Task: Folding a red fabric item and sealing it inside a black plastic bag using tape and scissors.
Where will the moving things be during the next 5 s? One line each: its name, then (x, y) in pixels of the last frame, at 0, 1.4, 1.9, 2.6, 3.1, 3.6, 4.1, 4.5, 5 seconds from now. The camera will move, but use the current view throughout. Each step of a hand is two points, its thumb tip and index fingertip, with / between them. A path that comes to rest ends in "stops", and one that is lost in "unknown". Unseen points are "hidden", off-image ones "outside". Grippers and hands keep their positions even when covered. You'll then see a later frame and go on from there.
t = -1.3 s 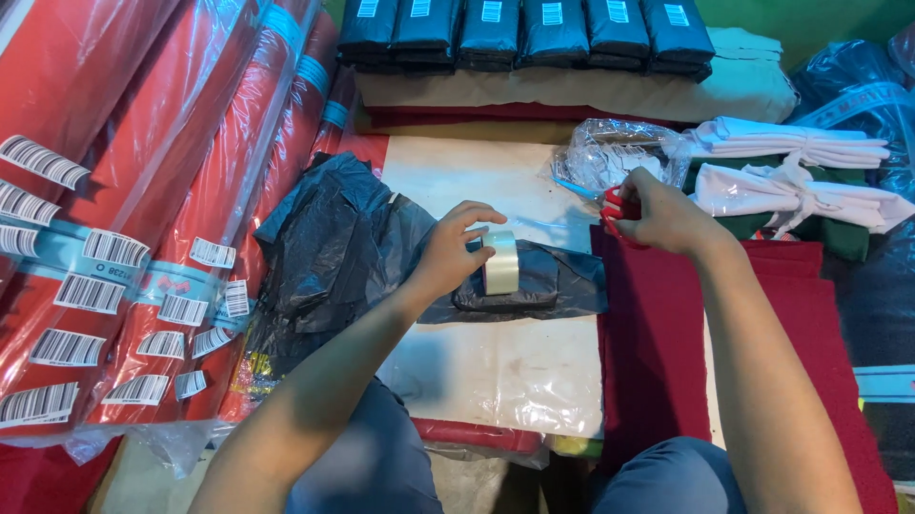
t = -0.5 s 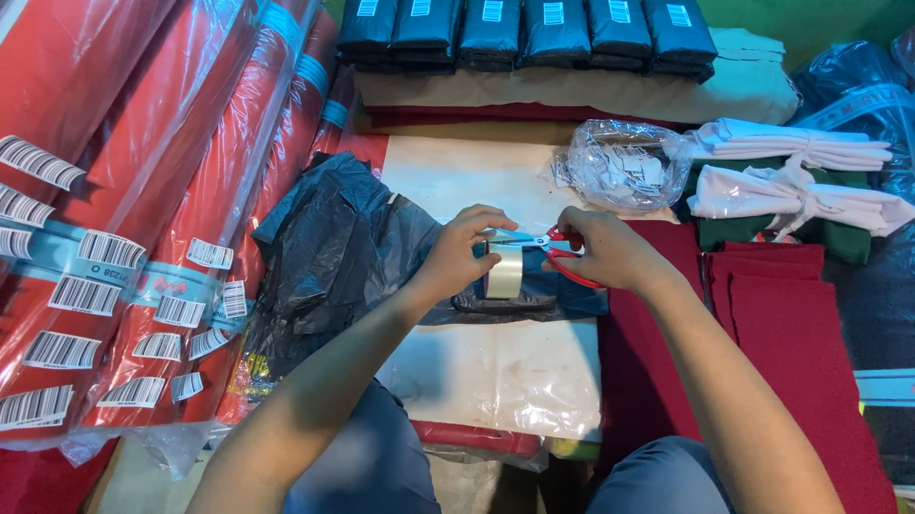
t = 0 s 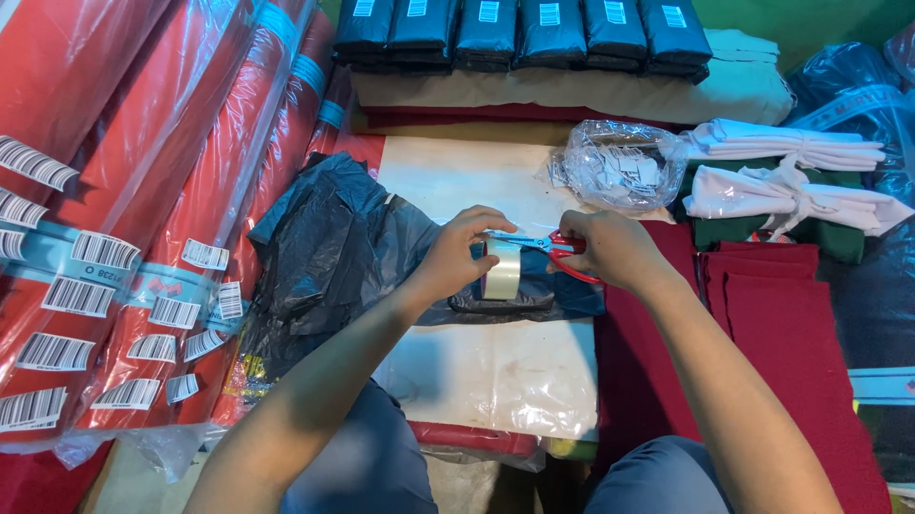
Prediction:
red-handled scissors: (553, 247) (642, 302) stops
roll of clear tape: (500, 271) (498, 270) (495, 208) (497, 195) stops
black plastic-wrapped package: (518, 290) (518, 290) (518, 290) (499, 287) (509, 287) stops
left hand: (499, 258)/(515, 229) (490, 243)/(506, 197) (495, 229)/(490, 173) (487, 258)/(489, 202) (506, 294)/(516, 227) (504, 296)/(513, 224) (507, 296)/(522, 228) (502, 294)/(516, 229) (499, 285)/(525, 245)
right hand: (562, 263)/(565, 242) (623, 298)/(636, 279) (511, 227)/(513, 218) (506, 261)/(504, 255) (517, 246)/(521, 243) (511, 255)/(514, 254) (503, 259)/(508, 257) (511, 274)/(512, 272) (528, 261)/(527, 248)

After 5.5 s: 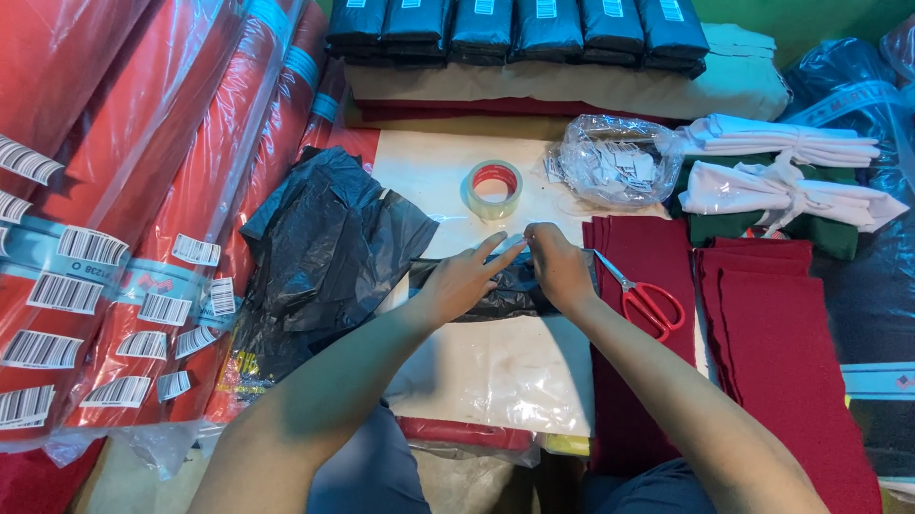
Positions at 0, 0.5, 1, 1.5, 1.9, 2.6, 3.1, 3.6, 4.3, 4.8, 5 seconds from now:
left hand: (494, 279)/(523, 244) (495, 281)/(511, 245) (486, 280)/(496, 241) (486, 280)/(492, 237) (479, 279)/(489, 233) (475, 283)/(498, 270) (498, 307)/(496, 264) (503, 301)/(505, 260) (490, 302)/(506, 265) (482, 307)/(510, 280) (477, 301)/(505, 280)
right hand: (532, 242)/(528, 231) (538, 237)/(537, 237) (525, 261)/(522, 264) (513, 262)/(516, 266) (496, 276)/(501, 281) (515, 299)/(506, 271) (516, 304)/(504, 262) (520, 301)/(515, 261) (519, 282)/(515, 261) (541, 293)/(510, 265) (541, 297)/(506, 273)

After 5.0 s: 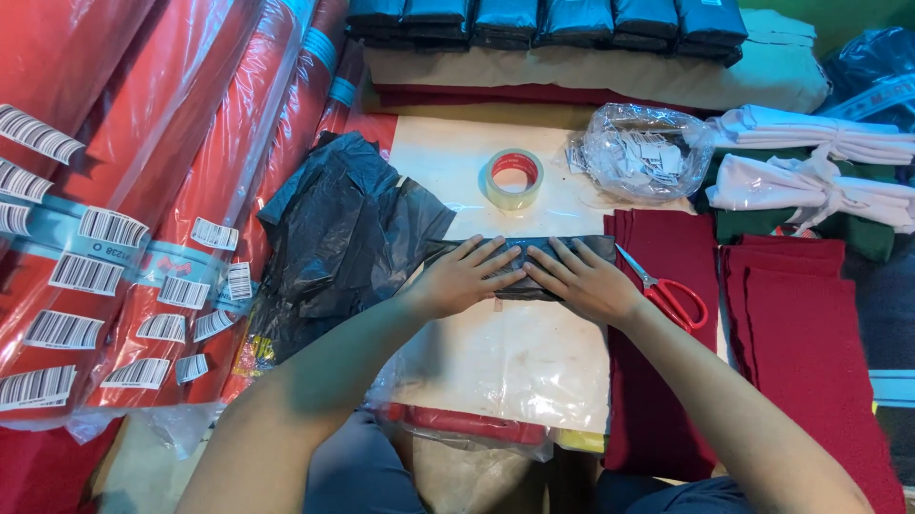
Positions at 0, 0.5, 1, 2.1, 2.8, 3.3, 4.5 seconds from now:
left hand: (492, 294)/(522, 273) (489, 291)/(517, 275) (479, 293)/(497, 287) (503, 278)/(503, 273) (501, 281)/(504, 270) (496, 281)/(497, 262) (508, 276)/(507, 281)
right hand: (559, 291)/(524, 266) (552, 295)/(541, 279) (536, 294)/(531, 290) (528, 278)/(535, 275) (521, 274)/(524, 272) (524, 278)/(522, 269) (584, 212)/(580, 210)

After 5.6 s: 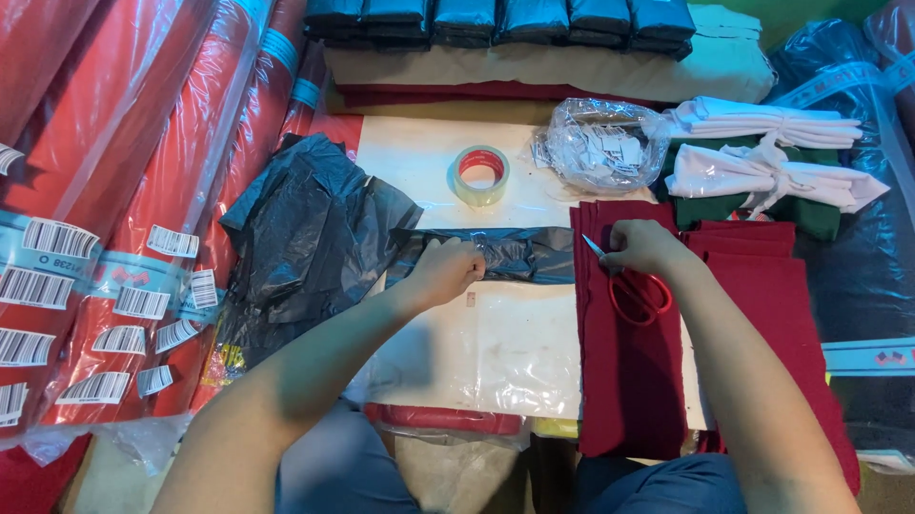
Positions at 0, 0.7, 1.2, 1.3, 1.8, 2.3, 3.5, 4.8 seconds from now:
red-handled scissors: (629, 281) (629, 281) (629, 281) (629, 281) (629, 281) (629, 281) (629, 281) (573, 214)
roll of clear tape: (479, 174) (479, 174) (478, 173) (481, 177) (477, 195) (475, 202) (487, 205) (486, 207)
left hand: (479, 274)/(480, 278) (473, 285)/(473, 281) (477, 281)/(474, 280) (481, 280)/(477, 282) (481, 218)/(470, 192) (469, 201)/(468, 207) (489, 192)/(487, 197) (484, 190)/(488, 189)
right hand: (603, 261)/(611, 253) (564, 234)/(564, 220) (511, 219)/(486, 206) (507, 213)/(489, 204) (503, 209)/(488, 216) (502, 218)/(483, 220) (516, 238)/(515, 231) (569, 250)/(573, 217)

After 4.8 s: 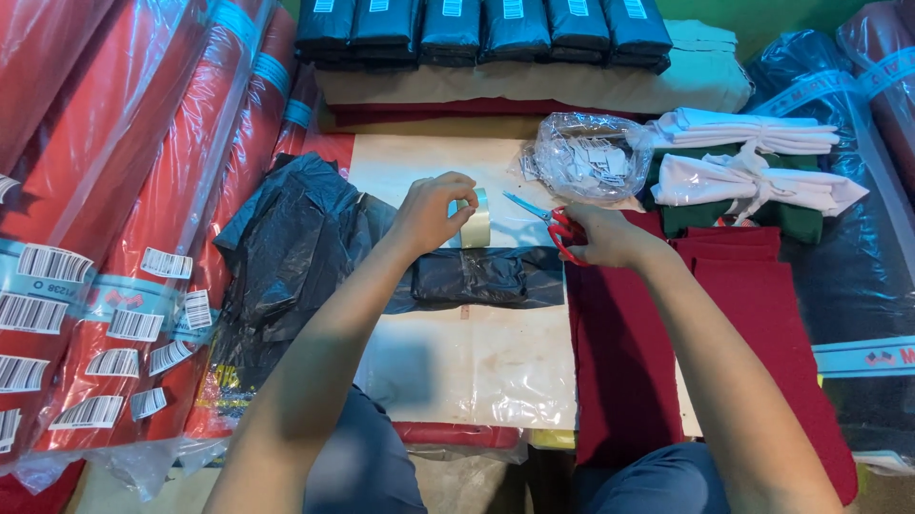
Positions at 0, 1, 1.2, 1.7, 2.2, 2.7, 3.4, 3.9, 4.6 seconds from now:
red-handled scissors: (558, 226) (519, 214) (522, 214) (545, 196) (529, 217) stops
roll of clear tape: (475, 220) (474, 228) (476, 228) (472, 218) (467, 213) (357, 148) stops
left hand: (472, 204)/(476, 203) (471, 204)/(479, 208) (471, 206)/(479, 207) (456, 178)/(460, 172) (449, 168)/(457, 168) (472, 230)/(471, 209) (489, 255)/(481, 259) (477, 308)/(484, 297) (478, 295)/(478, 291)
right hand: (558, 260)/(561, 227) (523, 226)/(526, 201) (529, 225)/(532, 204) (541, 212)/(554, 203) (482, 229)/(475, 232) (490, 228)/(483, 215) (512, 244)/(510, 249) (498, 264)/(492, 268) (502, 265)/(496, 272)

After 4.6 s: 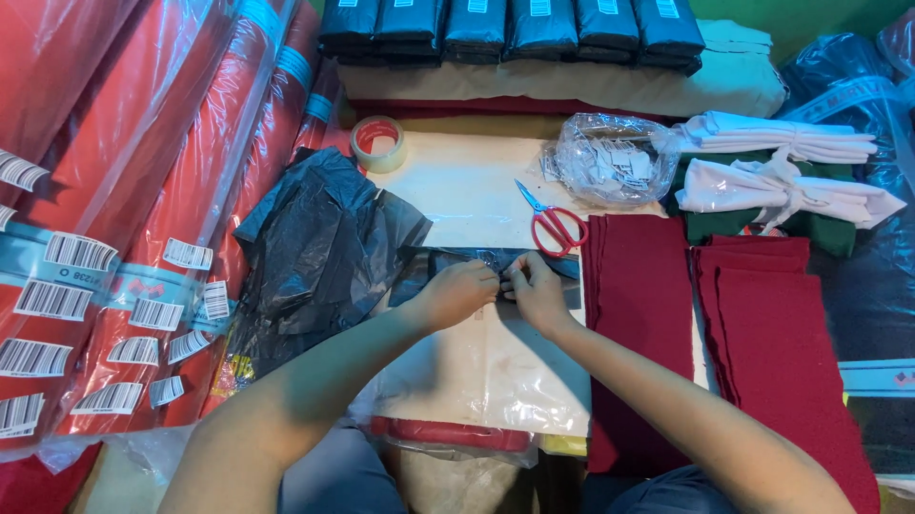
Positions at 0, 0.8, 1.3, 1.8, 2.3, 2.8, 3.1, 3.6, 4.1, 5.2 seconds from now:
black plastic-wrapped package: (492, 277) (460, 278) (459, 279) (459, 278) (458, 280) (460, 279) (459, 277) (457, 276) (460, 270) (479, 312)
left hand: (491, 297)/(492, 293) (480, 268)/(470, 258) (477, 276)/(471, 250) (472, 270)/(470, 251) (467, 276)/(461, 267) (469, 278)/(464, 266) (471, 283)/(466, 266) (466, 273)/(455, 277) (473, 286)/(467, 269) (480, 264)/(474, 238)
right hand: (517, 268)/(511, 274) (506, 269)/(508, 270) (485, 273)/(492, 277) (481, 291)/(479, 288) (483, 291)/(474, 285) (486, 296)/(478, 288) (497, 300)/(487, 294) (477, 288)/(485, 276) (494, 278)/(493, 275) (504, 271)/(520, 256)

